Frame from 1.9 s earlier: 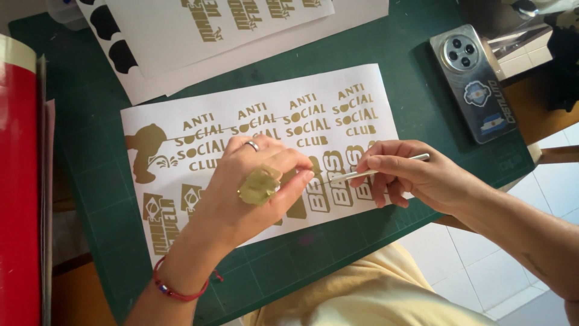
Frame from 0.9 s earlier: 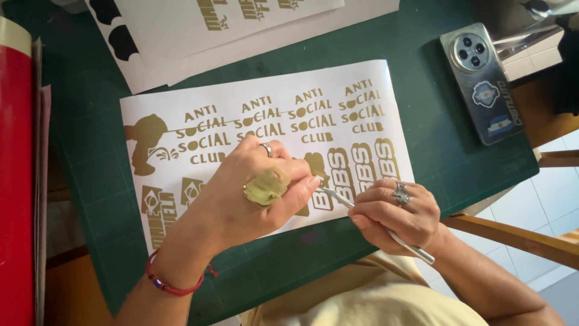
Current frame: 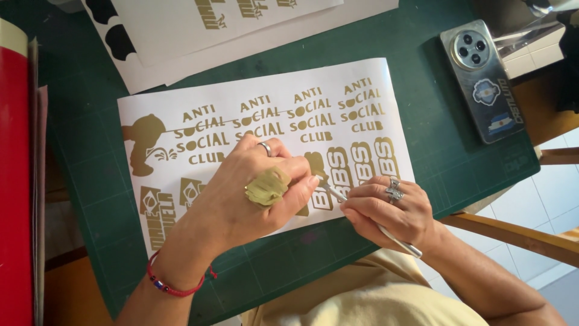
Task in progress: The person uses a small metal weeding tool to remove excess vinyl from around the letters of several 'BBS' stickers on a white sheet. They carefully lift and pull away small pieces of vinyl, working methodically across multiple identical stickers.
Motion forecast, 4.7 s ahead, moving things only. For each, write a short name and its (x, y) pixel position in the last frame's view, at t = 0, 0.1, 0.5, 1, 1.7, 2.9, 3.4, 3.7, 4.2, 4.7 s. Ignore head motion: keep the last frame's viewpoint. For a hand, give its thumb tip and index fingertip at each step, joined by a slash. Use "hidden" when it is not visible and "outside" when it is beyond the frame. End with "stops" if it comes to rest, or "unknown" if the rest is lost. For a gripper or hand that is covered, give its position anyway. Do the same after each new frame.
metal weeding knife: (373, 220) (373, 220) (371, 220) (374, 222) (372, 223) (374, 222) (372, 225) (404, 224) (408, 218) (392, 210)
wad of gold vinyl scraps: (268, 187) (268, 187) (268, 186) (268, 187) (272, 190) (267, 191) (276, 197) (303, 236) (294, 226) (264, 184)
left hand: (313, 179)/(287, 201) (313, 179)/(288, 201) (313, 179)/(287, 202) (313, 179)/(289, 202) (316, 182)/(290, 205) (313, 185)/(290, 205) (319, 191)/(294, 203) (338, 218)/(317, 211) (336, 215)/(318, 209) (316, 169)/(318, 156)
right hand: (346, 210)/(350, 205) (346, 210)/(350, 205) (344, 211)/(350, 204) (350, 211)/(352, 207) (347, 215)/(352, 208) (348, 211)/(354, 208) (345, 212)/(351, 209) (389, 213)/(383, 212) (389, 211)/(383, 206) (374, 201)/(369, 200)

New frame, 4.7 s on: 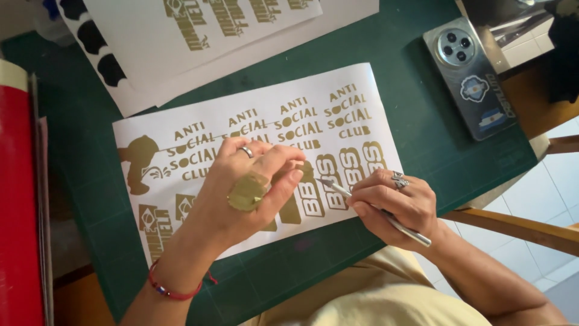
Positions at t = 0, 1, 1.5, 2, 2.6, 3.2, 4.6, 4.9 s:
metal weeding knife: (376, 210) (369, 206) (369, 206) (366, 205) stops
wad of gold vinyl scraps: (248, 192) (264, 205) (265, 205) (265, 204) (263, 201) (257, 194) (252, 192) (256, 197)
left hand: (297, 174)/(301, 160) (308, 183)/(311, 168) (308, 185)/(311, 168) (307, 185)/(311, 170) (312, 190)/(309, 196) (304, 186)/(307, 187) (298, 180)/(297, 193) (306, 188)/(304, 194)
right hand: (358, 202)/(355, 201) (353, 199)/(348, 195) (352, 196)/(348, 196) (349, 202)/(344, 195) stops

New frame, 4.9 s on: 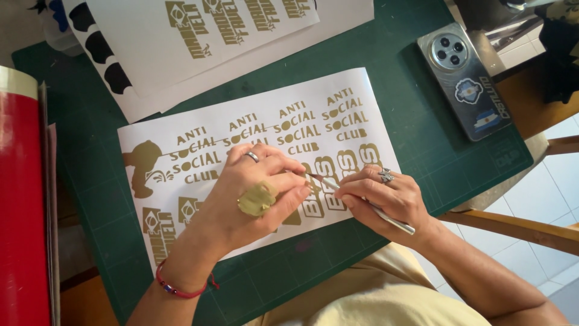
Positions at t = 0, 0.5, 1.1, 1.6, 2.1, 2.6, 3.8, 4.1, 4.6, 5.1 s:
metal weeding knife: (364, 203) (364, 203) (362, 205) (361, 204) (357, 206) (385, 204) (360, 214) (362, 207) (362, 206) (374, 200)
wad of gold vinyl scraps: (257, 198) (251, 193) (240, 188) (234, 187) (232, 185) (223, 190) (226, 201) stops
small gold vinyl piece: (308, 182) (303, 177) (297, 175) (293, 173) (291, 168) (288, 169) (303, 186) (306, 183) stops
left hand: (305, 189)/(303, 195) (298, 184)/(302, 190) (291, 180)/(294, 197) (285, 176)/(286, 199) (284, 172)/(293, 167) (280, 171)/(299, 155) (297, 186)/(291, 152) (295, 184)/(292, 153) (298, 184)/(292, 152) (294, 181)/(292, 154)
right hand: (348, 201)/(343, 193) (348, 198)/(342, 194) (344, 203)/(339, 196) (342, 207)/(341, 195) (338, 211)/(337, 198) (378, 228)/(360, 189) (320, 192)/(316, 185) (318, 194)/(319, 183) (321, 186)/(315, 181) (323, 186)/(316, 178)

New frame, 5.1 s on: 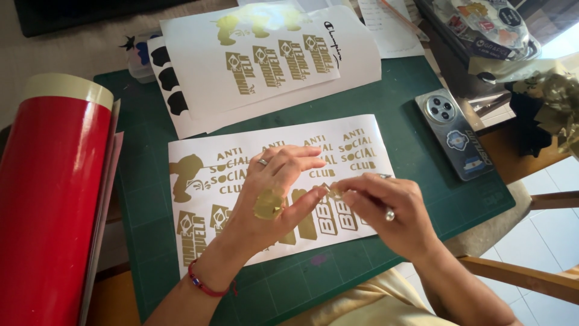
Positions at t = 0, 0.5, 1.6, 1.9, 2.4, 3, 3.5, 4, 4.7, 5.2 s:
metal weeding knife: (386, 210) (375, 220) (363, 252) (418, 210) (437, 264) (399, 284) (396, 276) (393, 270) stops
wad of gold vinyl scraps: (269, 205) (269, 206) (280, 201) (268, 200) (278, 210) (308, 212) (309, 238) (308, 244) (313, 242) (314, 237)
left hand: (323, 190)/(323, 169) (325, 190)/(322, 167) (309, 188)/(316, 162) (293, 205)/(299, 164) (297, 204)/(299, 162) (325, 201)/(319, 160) (331, 218)/(341, 202) (331, 228)/(321, 236) (339, 230)/(330, 230) (341, 221)/(333, 226)
right hand: (345, 197)/(338, 191) (338, 201)/(333, 191) (336, 222)/(326, 206) (404, 190)/(393, 175) (465, 295)/(402, 260) (381, 295)/(377, 277) (380, 273)/(375, 267) (380, 260)/(373, 259) stops

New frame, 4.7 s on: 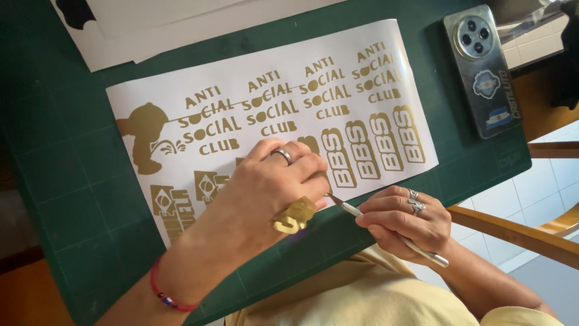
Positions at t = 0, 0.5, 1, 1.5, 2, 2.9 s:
wad of gold vinyl scraps: (294, 216) (295, 208) (287, 196) (288, 196) (288, 195) (281, 190)
left hand: (325, 197)/(314, 197) (326, 185)/(317, 191) (321, 179)/(312, 189) (321, 179)/(312, 189) (321, 179)/(310, 189) (317, 172)/(316, 175)

